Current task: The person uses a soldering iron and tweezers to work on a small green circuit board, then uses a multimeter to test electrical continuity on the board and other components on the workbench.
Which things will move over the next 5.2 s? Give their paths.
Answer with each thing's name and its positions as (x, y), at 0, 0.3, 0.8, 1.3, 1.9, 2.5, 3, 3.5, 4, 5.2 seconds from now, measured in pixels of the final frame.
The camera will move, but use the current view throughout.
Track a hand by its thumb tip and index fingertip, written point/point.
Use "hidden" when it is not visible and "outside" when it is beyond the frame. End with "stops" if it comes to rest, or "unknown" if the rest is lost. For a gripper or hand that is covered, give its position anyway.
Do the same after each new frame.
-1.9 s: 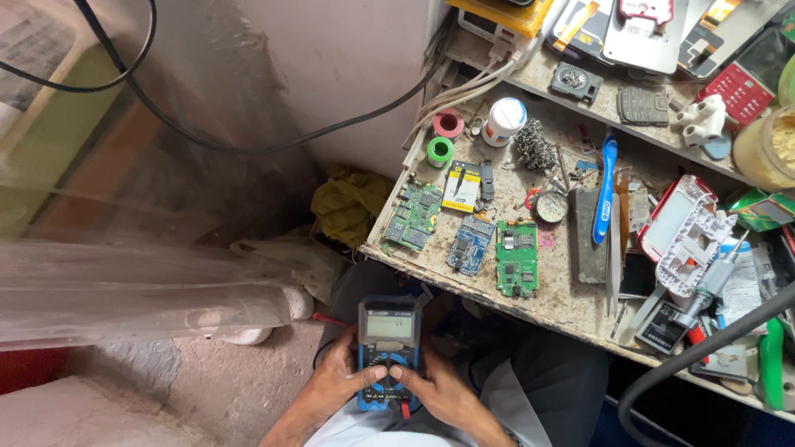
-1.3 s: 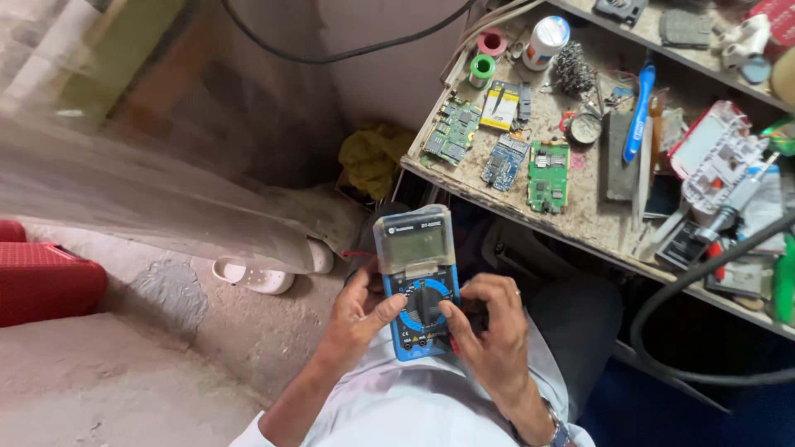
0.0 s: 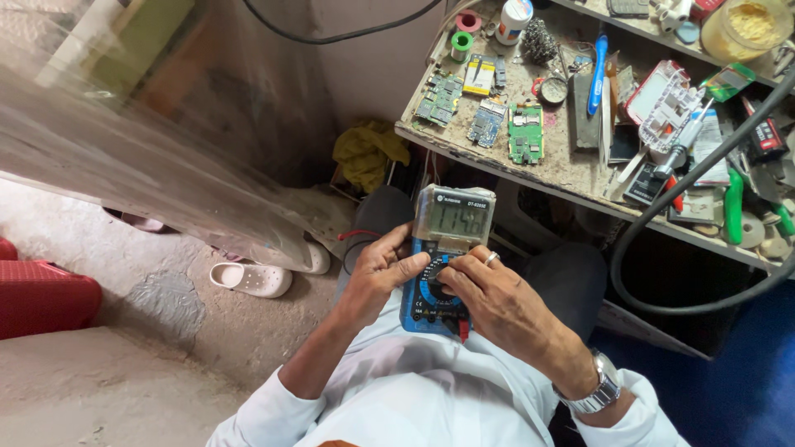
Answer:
blue digital multimeter: (446, 261) (450, 263) (486, 282) outside outside (746, 172) stops
red test probe with lead: hidden hidden hidden hidden hidden hidden hidden (490, 242) (537, 267) (621, 330)
left hand: (424, 258)/(433, 225) (426, 259)/(438, 230) (442, 290)/(456, 235) (513, 388)/(544, 332) (386, 292)/(399, 277) (321, 274)/(342, 246) (424, 317)/(429, 300) (525, 317)/(541, 292) (470, 292)/(483, 262) (566, 306)/(578, 280)
right hand: (449, 297)/(441, 275) (458, 298)/(443, 275) (507, 328)/(493, 267) outside outside (765, 194)/(764, 198) (540, 292)/(535, 267) (482, 272)/(476, 253) (570, 282)/(553, 267) (619, 293)/(617, 291)

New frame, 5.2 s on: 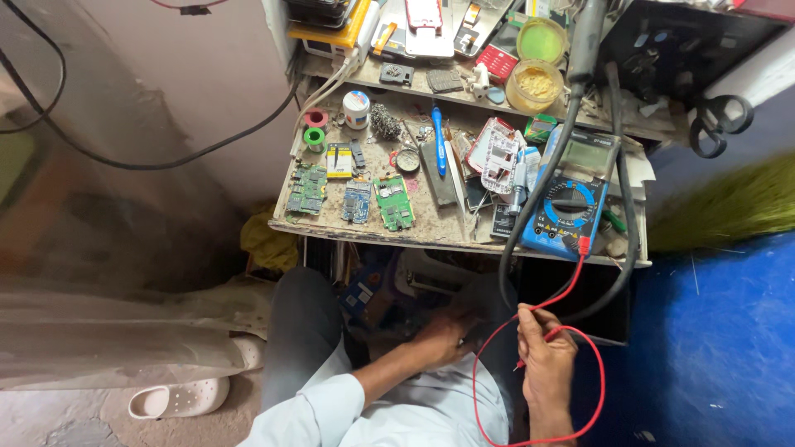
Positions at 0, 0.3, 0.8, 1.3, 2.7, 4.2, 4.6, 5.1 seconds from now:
red test probe with lead: (537, 348) (550, 349) (540, 381) (493, 377) (427, 262) (439, 202) stops
black test probe with lead: hidden hidden (407, 368) hidden (341, 264) (340, 222) stops
left hand: (485, 339)/(490, 311) (426, 329)/(429, 322) (415, 384)/(428, 351) (423, 393)/(426, 334) (351, 266)/(340, 252) (356, 222)/(355, 207) (355, 223)/(355, 204) (347, 230)/(354, 203)
right hand: (525, 313)/(524, 311) (556, 313)/(550, 306) (499, 365)/(502, 353) (454, 370)/(440, 364) (413, 267)/(417, 249) (431, 186)/(435, 197) stops

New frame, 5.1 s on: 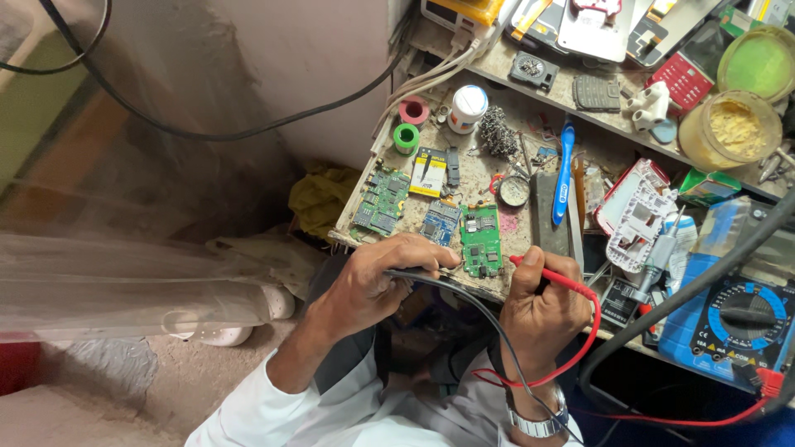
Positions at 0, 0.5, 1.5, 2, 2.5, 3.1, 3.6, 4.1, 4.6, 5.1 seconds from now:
red test probe with lead: (540, 271) (541, 270) (541, 273) (538, 270) (533, 277) (525, 268) stops
black test probe with lead: (416, 271) (419, 268) (441, 233) stops
left hand: (414, 278)/(437, 263) (409, 277)/(437, 261) (440, 243)/(452, 227) (439, 244)/(451, 225) stops
right hand: (534, 248)/(535, 261) (534, 246)/(536, 260) (529, 252)/(532, 262) (529, 250)/(532, 261) (525, 256)/(529, 267) (510, 248)/(517, 257) stops

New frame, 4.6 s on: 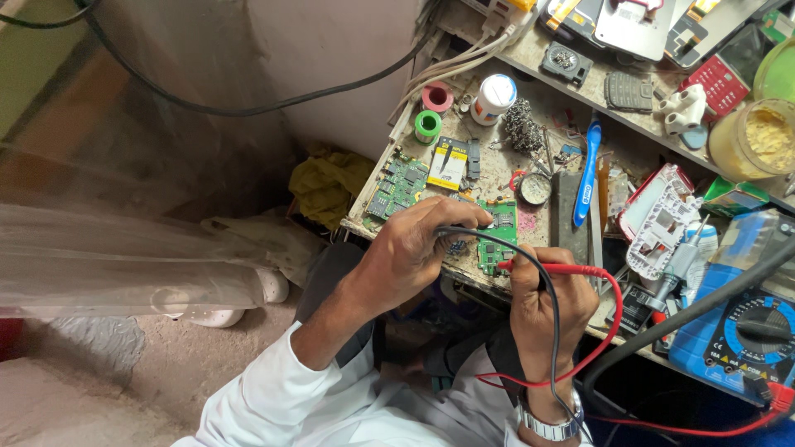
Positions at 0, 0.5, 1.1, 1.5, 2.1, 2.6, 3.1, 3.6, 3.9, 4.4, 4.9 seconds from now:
right hand: (521, 248)/(526, 255) (522, 248)/(527, 258) (525, 249)/(529, 257) (525, 250)/(530, 259) (521, 250)/(526, 256) (525, 249)/(528, 257) (521, 251)/(526, 257) (512, 262)/(520, 266) (510, 259)/(514, 266) (514, 255)/(520, 262) (516, 253)/(523, 264)

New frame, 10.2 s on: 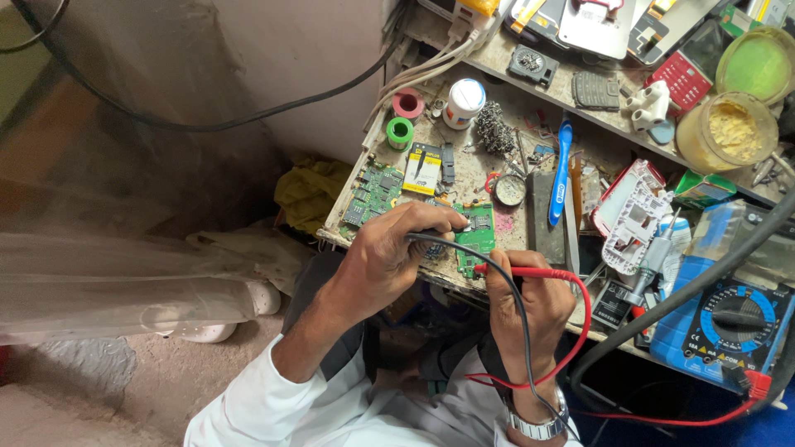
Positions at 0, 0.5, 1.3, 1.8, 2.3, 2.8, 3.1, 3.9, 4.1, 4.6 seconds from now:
red test probe with lead: (513, 271) (514, 272) (510, 271) (510, 271) (510, 271) (511, 271) (512, 272) (512, 272) (511, 271) (519, 298)
black test probe with lead: (434, 232) (434, 232) (429, 232) (429, 232) (429, 232) (430, 232) (430, 232) (430, 232) (430, 232) (367, 295)
left hand: (435, 247)/(448, 220) (436, 246)/(447, 221) (431, 245)/(443, 221) (431, 247)/(443, 220) (430, 247)/(446, 219) (430, 248)/(446, 219) (431, 249)/(446, 220) (432, 247)/(445, 220) (430, 247)/(443, 221) (406, 294)/(394, 279)
right hand: (491, 254)/(499, 260) (493, 253)/(500, 261) (489, 253)/(495, 262) (489, 253)/(494, 261) (490, 253)/(496, 260) (490, 253)/(497, 261) (494, 252)/(499, 261) (491, 253)/(497, 260) (490, 254)/(495, 261) (509, 271)/(504, 288)

